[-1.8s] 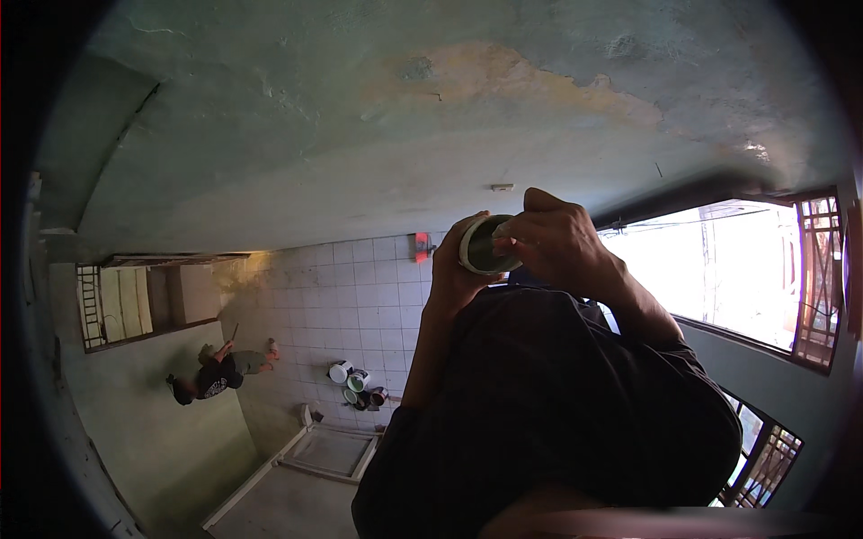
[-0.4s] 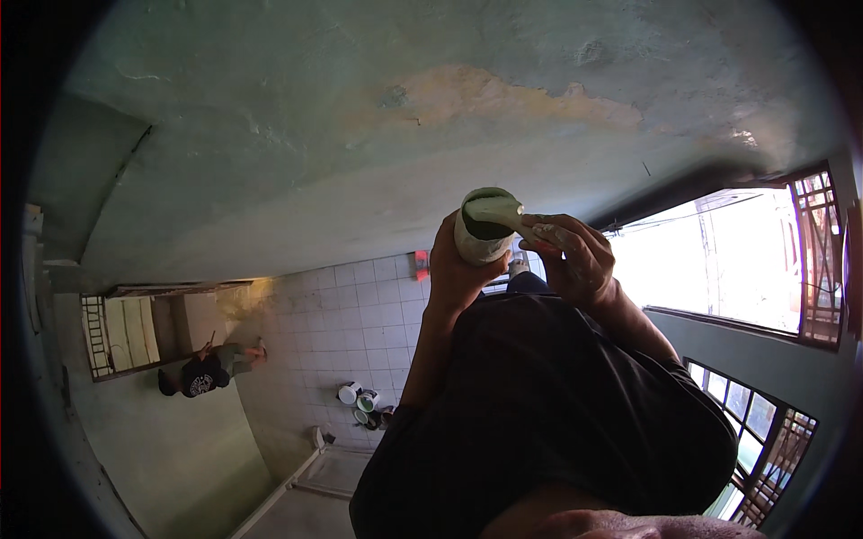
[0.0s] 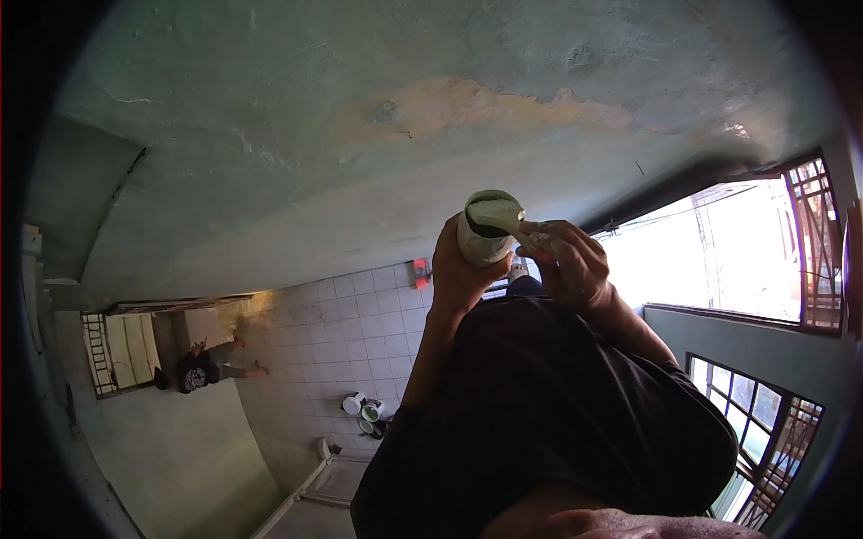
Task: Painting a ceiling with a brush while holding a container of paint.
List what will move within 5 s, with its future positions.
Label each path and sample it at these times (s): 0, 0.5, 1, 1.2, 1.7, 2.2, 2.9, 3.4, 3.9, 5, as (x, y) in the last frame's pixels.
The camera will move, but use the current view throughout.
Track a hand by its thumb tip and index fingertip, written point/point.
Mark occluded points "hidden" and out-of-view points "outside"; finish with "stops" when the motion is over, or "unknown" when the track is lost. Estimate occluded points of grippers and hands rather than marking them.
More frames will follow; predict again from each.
white cylindrical paint container: (488, 228) (491, 231) (504, 239) (506, 236) (486, 226) (463, 223) (404, 256) (399, 261) (402, 259) (395, 276)
paint-covered flat brush: (507, 221) (513, 216) (552, 196) (555, 193) (527, 171) (494, 172) (426, 185) (410, 135) (377, 149) (495, 111)
left hand: (512, 257)/(477, 216) (508, 257)/(474, 220) (523, 267)/(490, 215) (528, 267)/(496, 215) (512, 253)/(474, 213) (491, 245)/(451, 214) (437, 265)/(393, 252) (430, 270)/(386, 258) (435, 269)/(392, 255) (428, 284)/(385, 273)
right hand: (528, 247)/(541, 238) (545, 228)/(559, 221) (612, 165)/(598, 164) (602, 168)/(590, 170) (570, 181)/(557, 177) (543, 189)/(524, 185) (467, 208)/(444, 209) (432, 152)/(423, 173) (396, 154)/(393, 176) (492, 127)/(476, 148)

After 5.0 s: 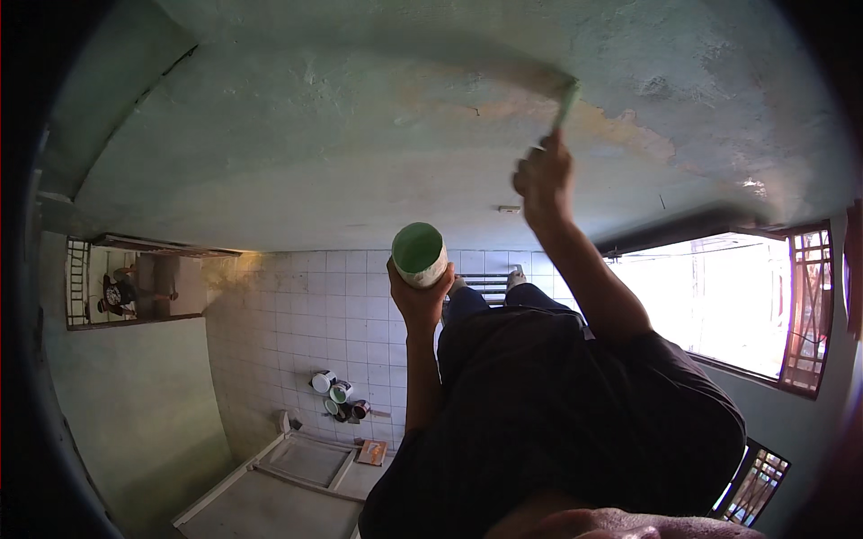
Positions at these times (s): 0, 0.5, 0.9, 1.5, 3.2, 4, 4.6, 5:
white cylindrical paint container: (419, 253) (412, 262) (420, 255) (417, 259) (390, 292) (390, 295) (386, 300) (394, 290)
paint-covered flat brush: (562, 113) (419, 102) (580, 107) (465, 84) (435, 128) (458, 134) (425, 122) (393, 125)
left hand: (453, 268)/(409, 248) (447, 271)/(402, 253) (453, 269)/(410, 249) (449, 273)/(405, 253) (423, 295)/(379, 287) (426, 295)/(379, 286) (421, 299)/(374, 295) (428, 293)/(384, 284)
right hand: (556, 127)/(535, 143) (436, 112)/(435, 131) (571, 119)/(555, 140) (480, 93)/(486, 116) (441, 143)/(440, 166) (438, 146)/(427, 169) (404, 124)/(392, 144) (404, 138)/(404, 159)

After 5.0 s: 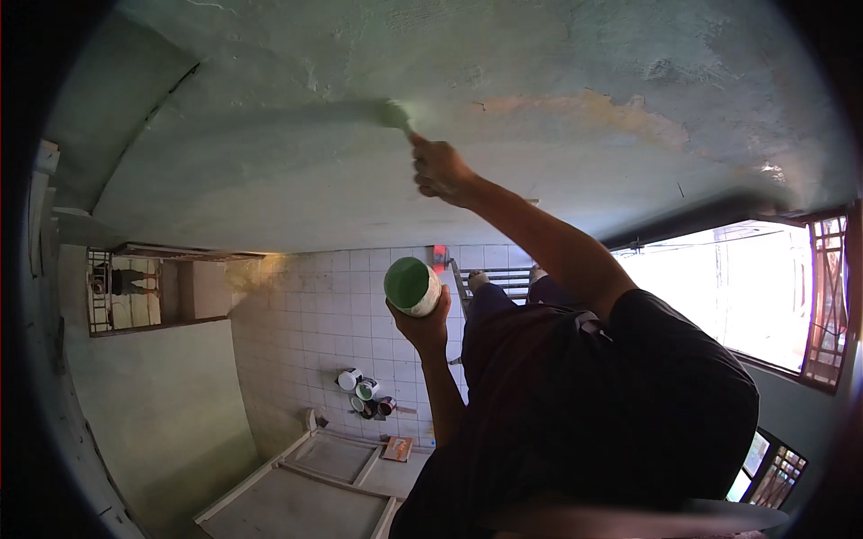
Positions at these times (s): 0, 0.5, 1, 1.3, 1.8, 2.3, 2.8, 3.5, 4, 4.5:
white cylindrical paint container: (413, 286) (416, 287) (415, 284) (434, 271) (432, 278) (429, 278) (436, 275) (442, 263) (473, 255) (547, 258)
paint-covered flat brush: (403, 123) (574, 134) (421, 153) (484, 138) (540, 136) (404, 172) (595, 154) (595, 136) (507, 120) (649, 244)
left hand: (447, 287)/(403, 280) (450, 291)/(403, 279) (451, 287)/(406, 276) (466, 281)/(423, 264) (465, 287)/(421, 272) (463, 286)/(420, 272) (469, 283)/(426, 267) (472, 278)/(431, 250) (494, 280)/(474, 239) (551, 289)/(553, 233)
right hand: (415, 135)/(416, 156) (545, 147)/(547, 155) (423, 176)/(436, 177) (492, 148)/(488, 176) (524, 152)/(525, 158) (418, 194)/(426, 189) (569, 160)/(559, 175) (584, 144)/(579, 163) (503, 146)/(491, 164) (661, 279)/(658, 265)

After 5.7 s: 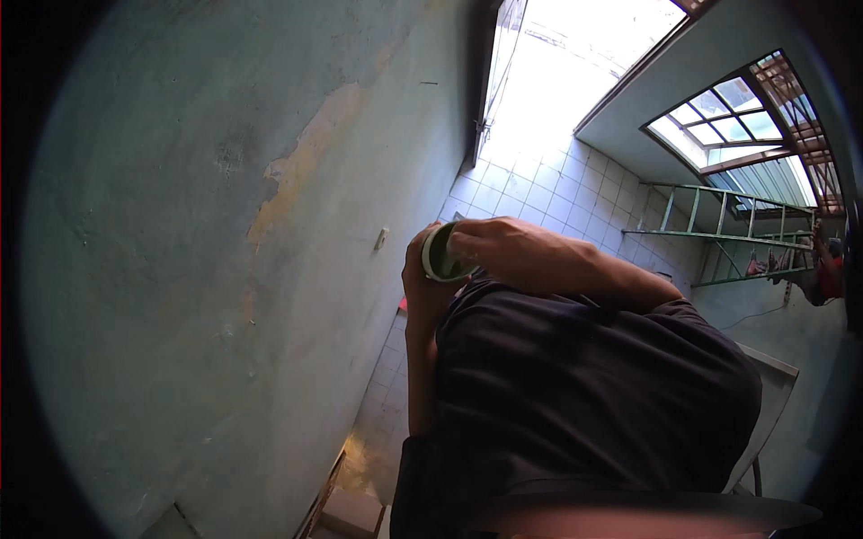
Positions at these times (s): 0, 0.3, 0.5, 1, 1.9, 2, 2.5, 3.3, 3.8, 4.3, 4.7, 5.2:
white cylindrical paint container: (449, 252) (455, 241) (451, 246) (446, 244) (424, 223) (423, 222) (414, 237) (411, 246) (396, 253) (375, 294) (377, 317) (378, 314)
paint-covered flat brush: (452, 253) (454, 239) (455, 238) (447, 240) (424, 220) (422, 221) (417, 217) (435, 192) (410, 197) (343, 241) (307, 249) (301, 254)
left hand: (474, 270)/(437, 227) (477, 262)/(442, 216) (475, 262)/(440, 218) (472, 262)/(433, 219) (458, 247)/(417, 213) (455, 246)/(414, 215) (445, 257)/(402, 229) (447, 257)/(399, 228) (428, 257)/(374, 241) (410, 284)/(364, 294) (408, 304)/(367, 318) (410, 301)/(370, 313)
right hand: (474, 263)/(465, 254) (476, 246)/(466, 238) (470, 246)/(457, 238) (468, 250)/(454, 246) (465, 232)/(451, 216) (464, 235)/(450, 220) (457, 212)/(450, 197) (470, 155)/(459, 152) (454, 184)/(443, 179) (377, 233)/(369, 230) (334, 242)/(324, 236) (329, 242)/(319, 236)

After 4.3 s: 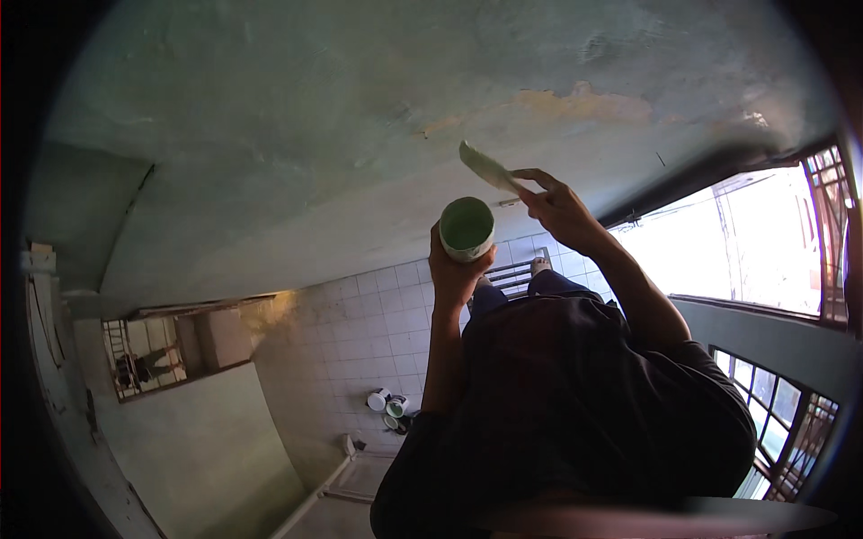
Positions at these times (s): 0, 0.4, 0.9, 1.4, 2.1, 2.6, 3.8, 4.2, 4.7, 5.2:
white cylindrical paint container: (467, 228) (448, 243) (451, 242) (451, 248) (432, 261) (384, 303) (383, 304) (394, 293) (394, 294) (399, 286)
paint-covered flat brush: (494, 172) (462, 148) (456, 146) (521, 136) (463, 186) (410, 190) (473, 155) (448, 128) (455, 133) (471, 145)
left hand: (496, 249)/(460, 220) (478, 259)/(439, 235) (483, 259)/(446, 235) (482, 265)/(443, 240) (466, 273)/(426, 252) (417, 300)/(372, 293) (417, 303)/(375, 297) (428, 294)/(383, 285) (428, 295)/(384, 286) (431, 289)/(389, 278)
right hand: (522, 195)/(514, 187) (486, 166)/(481, 154) (484, 162)/(479, 150) (537, 161)/(533, 146) (487, 197)/(486, 205) (390, 216)/(393, 230) (499, 174)/(502, 184) (475, 145)/(485, 150) (477, 152)/(485, 153) (493, 162)/(499, 167)

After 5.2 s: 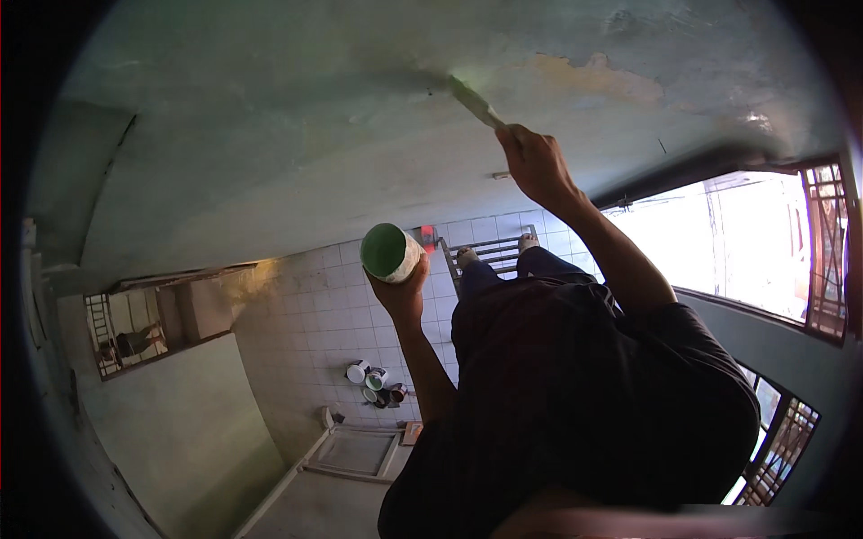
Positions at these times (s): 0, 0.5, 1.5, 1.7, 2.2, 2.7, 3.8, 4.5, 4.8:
white cylindrical paint container: (391, 252) (401, 243) (432, 224) (438, 221) (432, 222) (444, 218) (450, 227) (456, 225) (458, 227)
paint-covered flat brush: (480, 109) (614, 108) (648, 96) (505, 81) (669, 101) (467, 100) (542, 103) (505, 99) (649, 112)
left hand: (425, 257)/(381, 244) (438, 250)/(396, 230) (464, 239)/(427, 211) (471, 238)/(433, 208) (465, 238)/(425, 209) (473, 236)/(436, 207) (480, 246)/(443, 215) (483, 245)/(451, 213) (486, 246)/(455, 215)
right hand: (502, 128)/(507, 134) (596, 131)/(603, 121) (628, 121)/(626, 113) (503, 115)/(502, 110) (661, 118)/(658, 111) (498, 129)/(496, 115) (549, 122)/(547, 115) (519, 136)/(519, 119) (644, 131)/(650, 125)

